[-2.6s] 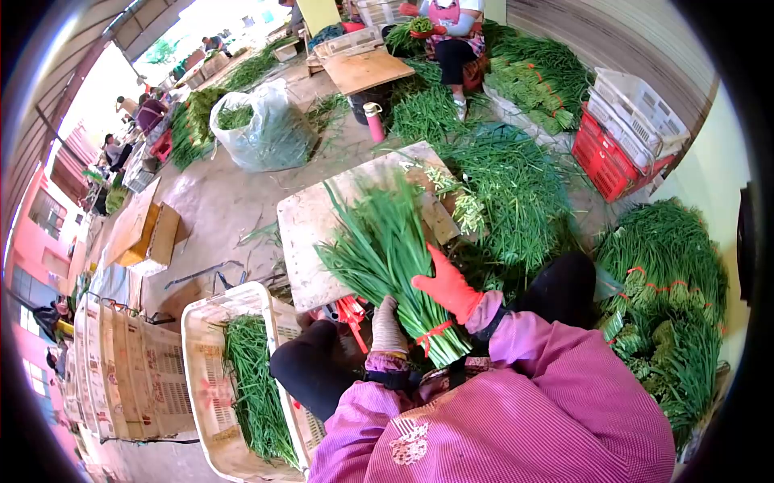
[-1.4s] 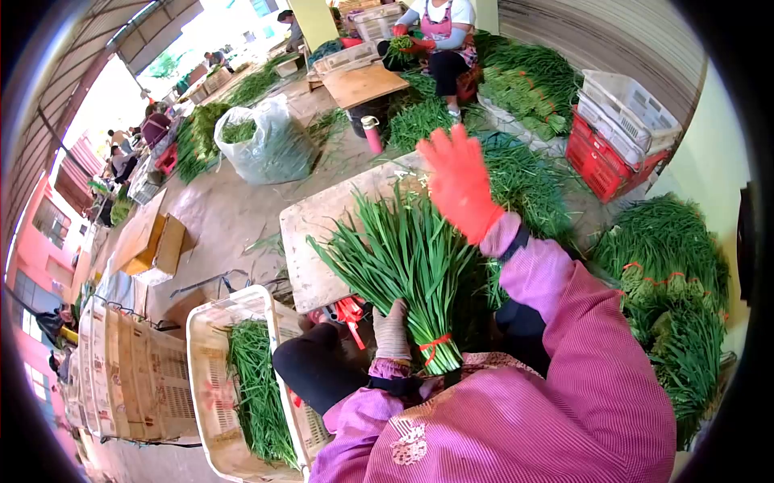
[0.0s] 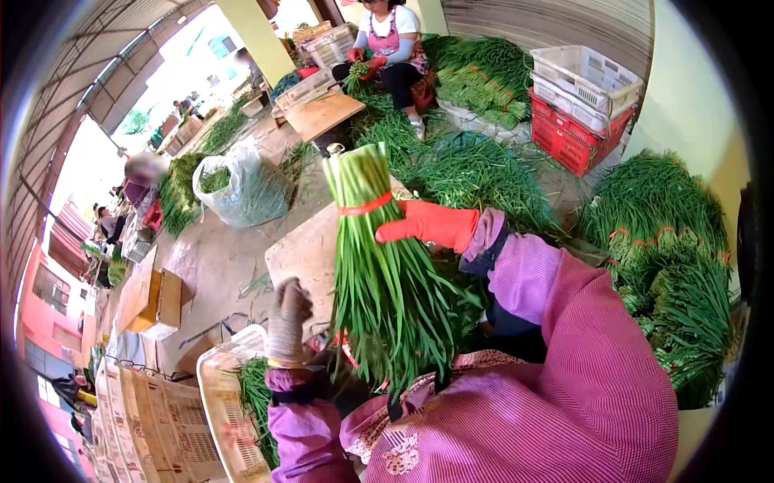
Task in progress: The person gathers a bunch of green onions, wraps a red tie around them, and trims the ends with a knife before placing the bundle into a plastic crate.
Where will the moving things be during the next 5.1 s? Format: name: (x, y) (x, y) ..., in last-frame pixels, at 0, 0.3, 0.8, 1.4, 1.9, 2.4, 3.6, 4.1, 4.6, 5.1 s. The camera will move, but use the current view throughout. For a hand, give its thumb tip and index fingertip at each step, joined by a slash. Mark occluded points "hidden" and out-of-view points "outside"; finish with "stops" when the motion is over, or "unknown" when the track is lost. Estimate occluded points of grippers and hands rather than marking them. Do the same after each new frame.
tied bundle of green onions: (382, 268) (384, 284) (321, 281) (299, 264) (457, 291) (589, 258) (696, 325) hidden hidden hidden
red tie strip: hidden hidden (399, 365) (399, 365) (399, 365) (399, 365) (399, 365) (399, 365) (391, 369) (324, 363)
left hand: (290, 282)/(297, 275) (357, 261)/(353, 224) (235, 277)/(255, 256) (216, 292)/(234, 269) (324, 253)/(319, 226) (485, 192)/(435, 113) (383, 270)/(385, 256) (279, 296)/(279, 286) (236, 398)/(233, 394) (357, 357)/(365, 343)
right hand: (380, 234)/(362, 220) (353, 238)/(341, 228) (422, 301)/(420, 308) (469, 202)/(456, 209) (374, 321)/(364, 192) (478, 219)/(462, 173) unknown

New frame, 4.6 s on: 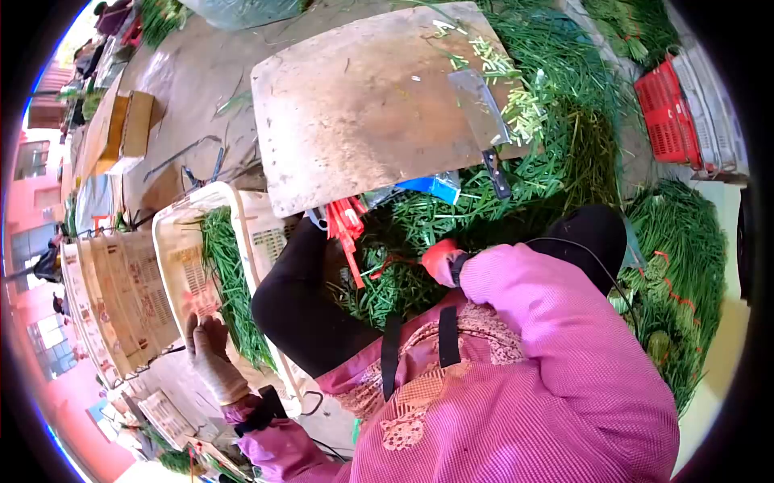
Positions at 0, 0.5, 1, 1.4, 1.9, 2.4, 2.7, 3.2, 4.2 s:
red tie strip: (389, 261) (356, 323) (352, 150) (354, 73) (354, 81) stops
loose bunch of green onions: hidden hidden hidden (274, 303) (272, 305) (271, 295) (276, 294) (272, 289) (231, 322)
left hand: (195, 325)/(190, 311) (383, 336)/(397, 307) (217, 304)/(196, 289) (271, 337)/(248, 335) (297, 338)/(270, 333) (294, 334)/(270, 332) (294, 335)/(273, 329) (287, 334)/(288, 331) (238, 347)/(251, 337)
right hand: (431, 269)/(438, 269) (434, 368)/(441, 364) (359, 351)/(372, 361) (391, 105)/(395, 116) (404, 134)/(413, 139) (407, 136)/(414, 140) (412, 136)/(416, 138) (418, 137)/(418, 136) (241, 240)/(253, 234)

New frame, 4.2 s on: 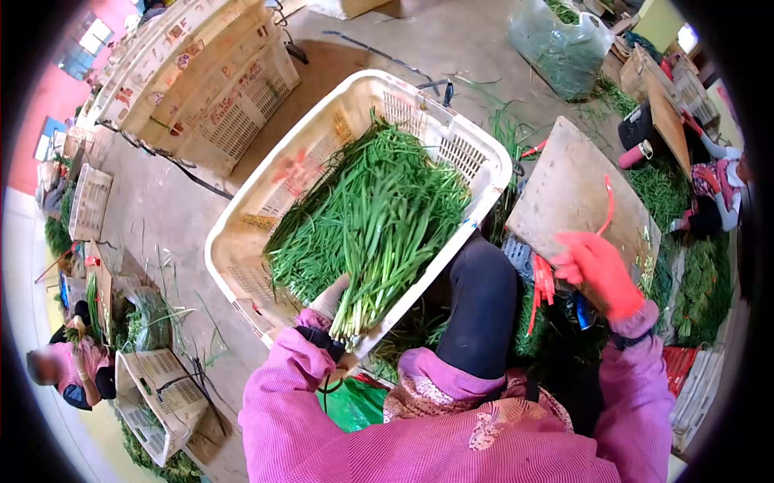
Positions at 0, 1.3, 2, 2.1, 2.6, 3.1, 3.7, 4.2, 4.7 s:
loose bunch of green onions: (381, 248) (664, 176) (685, 236) (672, 232) (685, 237) (681, 237) (693, 252) (587, 343) (582, 344)
left hand: (348, 273)/(372, 278) (585, 371)/(597, 287) (684, 316)/(696, 285) (672, 300)/(679, 275) (673, 279)/(676, 263) (670, 285)/(679, 253) (654, 309)/(648, 308) (566, 319)/(568, 331) (570, 364)/(565, 372)
right hand: (573, 242)/(560, 241) (613, 413)/(625, 334) (669, 304)/(686, 266) (662, 297)/(667, 263) (691, 273)/(695, 252) (699, 263)/(701, 251) (704, 279)/(714, 261) (575, 394)/(586, 368) (611, 371)/(612, 356)

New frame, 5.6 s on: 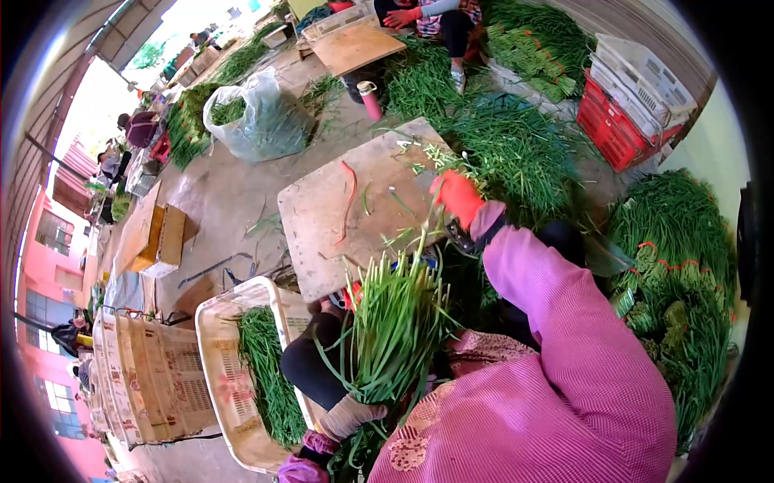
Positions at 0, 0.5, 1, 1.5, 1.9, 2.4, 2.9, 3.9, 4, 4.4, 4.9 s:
loose bunch of green onions: (389, 344) (388, 361) (393, 357) (399, 356) (400, 361) (390, 356) (382, 361) (367, 373) (367, 373) (364, 383) (368, 379)
left hand: (389, 409)/(390, 385) (387, 419)/(393, 391) (389, 420)/(388, 396) (391, 426)/(386, 394) (383, 423)/(374, 389) (369, 419)/(355, 382) (332, 415)/(334, 382) (326, 424)/(324, 405) stops
right hand: (440, 180)/(437, 185) (407, 303)/(413, 290) (412, 256)/(421, 259) (404, 294)/(415, 286) (413, 317)/(429, 317) (436, 241)/(435, 254) (440, 249)/(441, 256) (450, 263)/(463, 259) (457, 266)/(469, 264) (377, 365)/(385, 344) (455, 299)/(459, 300)

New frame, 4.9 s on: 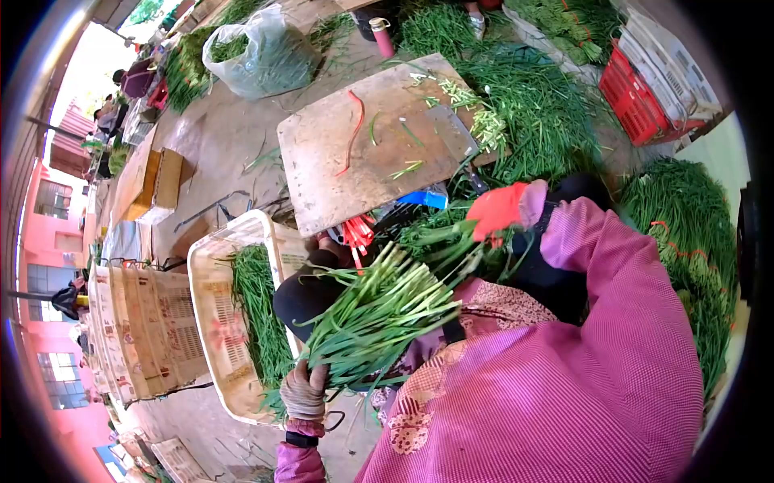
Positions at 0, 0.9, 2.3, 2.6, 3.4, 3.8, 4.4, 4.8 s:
loose bunch of green onions: (366, 324) (368, 325) (352, 269) (353, 244) (350, 264) (351, 265) (358, 268) (360, 266)
left hand: (318, 373)/(323, 354) (318, 368)/(319, 354) (284, 319)/(275, 276) (301, 293)/(288, 246) (309, 313)/(296, 271) (308, 317)/(293, 275) (318, 316)/(304, 272) (317, 320)/(303, 279)
right hand: (469, 240)/(472, 242) (407, 199)/(417, 206) (513, 93)/(514, 110) (510, 110)/(507, 94) (411, 165)/(415, 178) (407, 158)/(393, 170) (382, 190)/(391, 191) (420, 174)/(423, 186)

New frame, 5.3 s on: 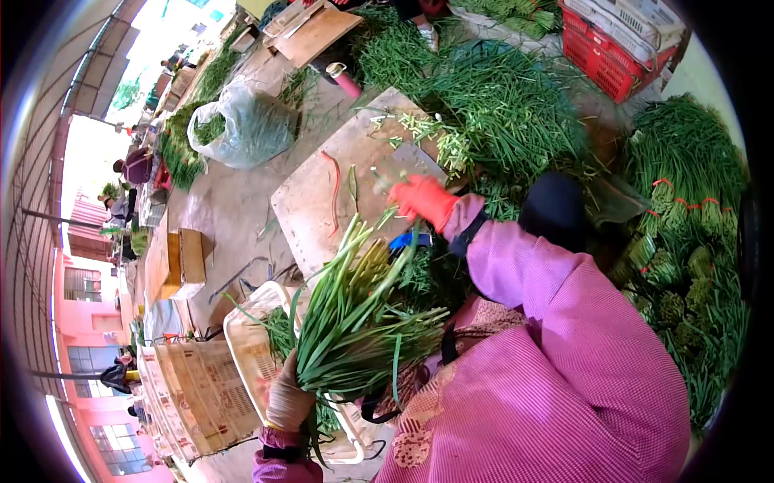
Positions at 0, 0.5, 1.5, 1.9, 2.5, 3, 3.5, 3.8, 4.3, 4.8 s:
left hand: (323, 375)/(307, 345) (327, 373)/(312, 341) (340, 376)/(324, 340) (343, 374)/(324, 338) (337, 375)/(318, 343) (326, 376)/(312, 349) (314, 371)/(304, 342) (315, 373)/(305, 345) (320, 381)/(312, 357) (321, 384)/(316, 360)
right hand: (389, 195)/(389, 202) (370, 259)/(377, 273) (369, 271)/(369, 277) (368, 260)/(378, 269) (377, 253)/(396, 271) (390, 222)/(386, 234) (374, 277)/(376, 289) (370, 277)/(378, 291) (389, 230)/(386, 242) (432, 181)/(420, 189)

